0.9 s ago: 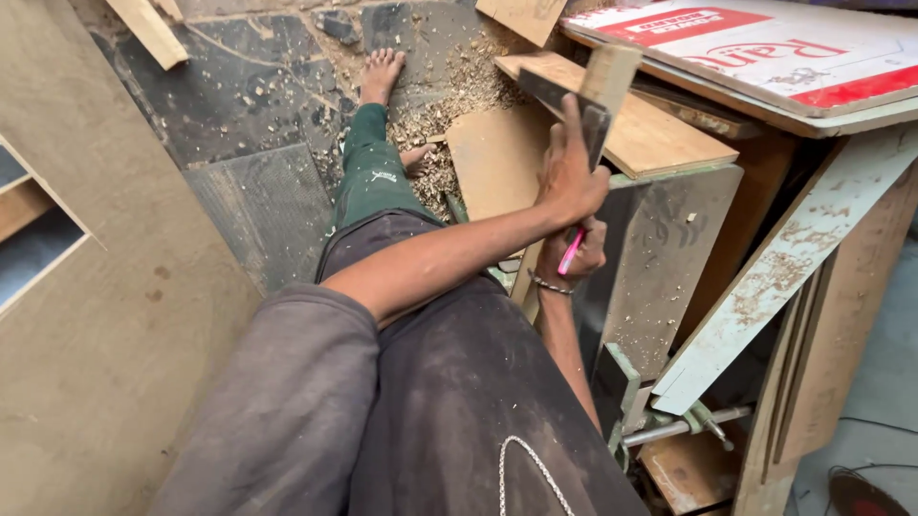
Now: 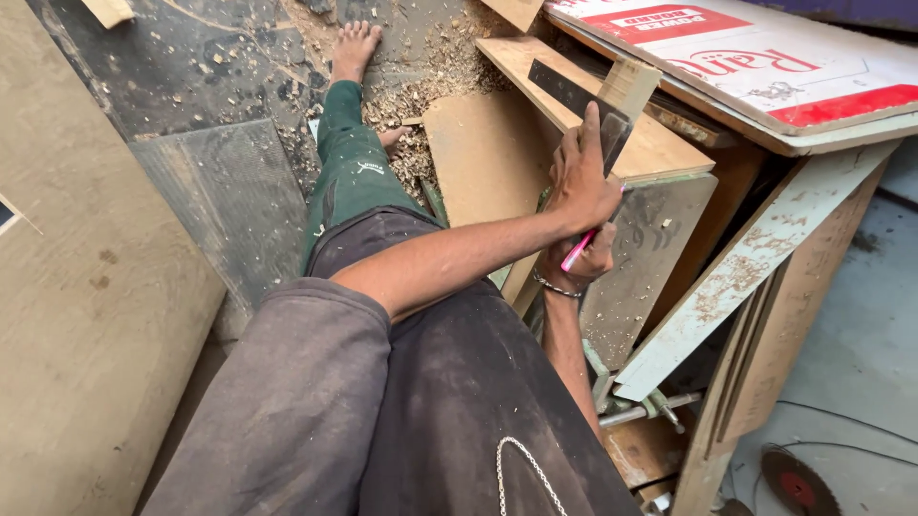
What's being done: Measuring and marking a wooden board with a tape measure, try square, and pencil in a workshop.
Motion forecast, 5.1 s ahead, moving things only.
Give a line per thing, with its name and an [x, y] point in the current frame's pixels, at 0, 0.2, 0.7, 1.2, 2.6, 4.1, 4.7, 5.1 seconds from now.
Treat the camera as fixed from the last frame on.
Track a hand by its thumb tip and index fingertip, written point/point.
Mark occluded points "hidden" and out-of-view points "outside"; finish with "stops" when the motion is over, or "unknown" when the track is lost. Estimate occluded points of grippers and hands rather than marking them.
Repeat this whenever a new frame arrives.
metal try square: [585, 106] [587, 97] [590, 99] [586, 100] [574, 95] [593, 109] [715, 278] [660, 327]
pink pencil: [579, 248] [583, 241] [585, 245] [787, 211] [600, 80] [754, 78] [632, 304] [579, 378]
long narrow wooden strip: [528, 269] [529, 269] [529, 276] [538, 271] [542, 263] [543, 265] [591, 340] [532, 403]
left hand: [610, 178]/[588, 100] [610, 179]/[591, 102] [611, 186]/[595, 103] [616, 188]/[600, 105] [617, 183]/[601, 108] [599, 188]/[600, 111] [615, 279]/[621, 270] [612, 236]/[643, 204]
right hand: [574, 214]/[587, 227] [574, 211]/[593, 220] [599, 225]/[590, 226] [766, 210]/[771, 176] [599, 94]/[620, 100] [730, 73]/[713, 62] [572, 268]/[591, 273] [552, 326]/[565, 337]

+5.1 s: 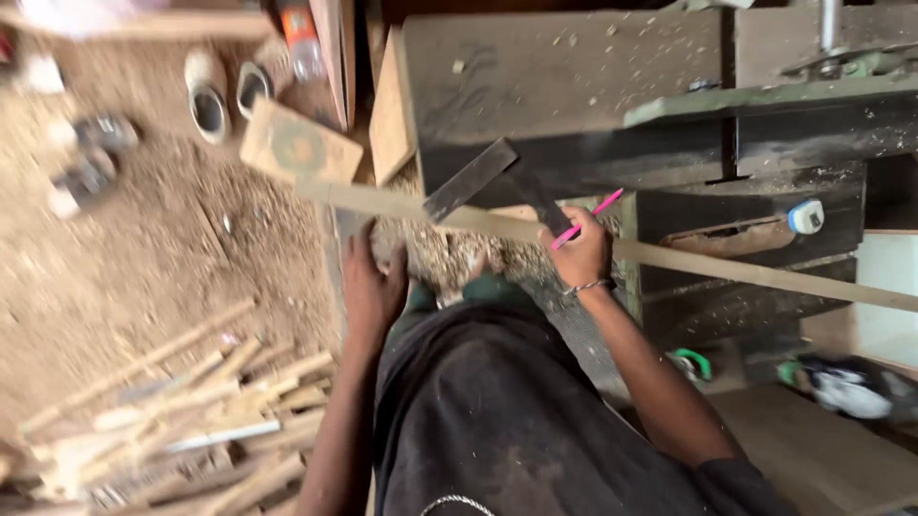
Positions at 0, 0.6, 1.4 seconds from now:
metal try square: [502, 163] [518, 95] [605, 113]
pink pencil: [585, 219] [597, 59] [646, 121]
long narrow wooden strip: [631, 252] [622, 244] [671, 270]
left hand: [402, 244]/[374, 217] [519, 248]/[497, 216] [520, 289]/[484, 284]
right hand: [541, 228]/[558, 209] [569, 106]/[571, 75] [650, 279]/[657, 262]

